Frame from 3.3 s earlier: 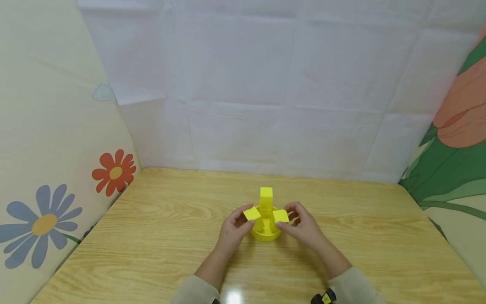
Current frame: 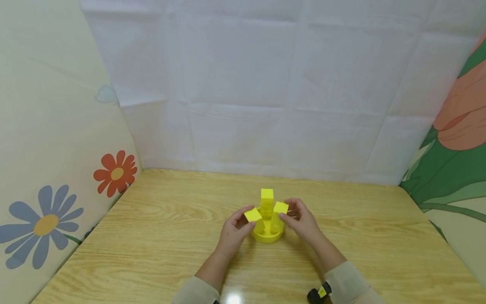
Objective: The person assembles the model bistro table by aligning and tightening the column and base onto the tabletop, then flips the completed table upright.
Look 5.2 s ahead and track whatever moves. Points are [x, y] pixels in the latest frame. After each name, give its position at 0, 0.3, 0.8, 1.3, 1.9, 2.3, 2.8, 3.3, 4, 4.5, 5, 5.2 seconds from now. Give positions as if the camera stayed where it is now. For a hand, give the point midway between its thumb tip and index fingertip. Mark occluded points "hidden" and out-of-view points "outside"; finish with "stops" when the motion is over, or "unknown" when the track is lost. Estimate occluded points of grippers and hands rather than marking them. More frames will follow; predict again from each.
yellow round model table: [267, 229] [267, 229] [267, 229] [266, 228] [266, 228] [266, 228] [267, 228] [268, 228] [276, 223] [272, 220] [267, 217] [267, 216]
yellow square table leg: [279, 215] [280, 217] [281, 218] [282, 219] [281, 219] [282, 220] [283, 220] [283, 218] [292, 215] [292, 212] [289, 211] [288, 211]
left hand: [239, 213] [239, 213] [239, 213] [239, 213] [239, 213] [239, 212] [239, 213] [240, 213] [244, 217] [249, 219] [247, 216] [247, 216]
right hand: [266, 206] [265, 206] [268, 210] [268, 213] [267, 214] [267, 214] [267, 212] [266, 211] [277, 206] [278, 203] stops

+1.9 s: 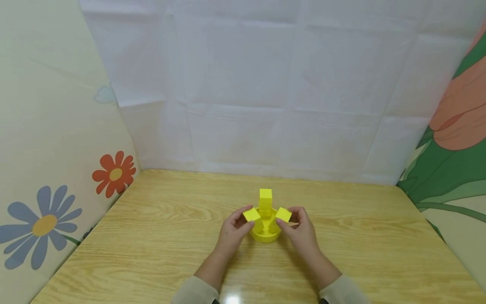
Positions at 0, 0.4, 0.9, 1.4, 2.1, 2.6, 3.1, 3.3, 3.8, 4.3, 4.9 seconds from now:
yellow round model table: [265, 228] [265, 228] [266, 228] [267, 227] [275, 223] [271, 219] [266, 217] [265, 216] [262, 215] [261, 212] [272, 213]
yellow square table leg: [280, 219] [280, 219] [281, 219] [282, 218] [291, 214] [291, 211] [288, 210] [287, 211] [284, 211] [275, 226] [260, 237]
left hand: [238, 213] [238, 212] [238, 213] [239, 213] [243, 217] [248, 219] [246, 216] [246, 216] [243, 214] [241, 207] [254, 208]
right hand: [266, 214] [266, 214] [265, 212] [265, 210] [276, 206] [277, 203] [275, 200] [276, 199] [274, 198] [277, 189] [258, 199]

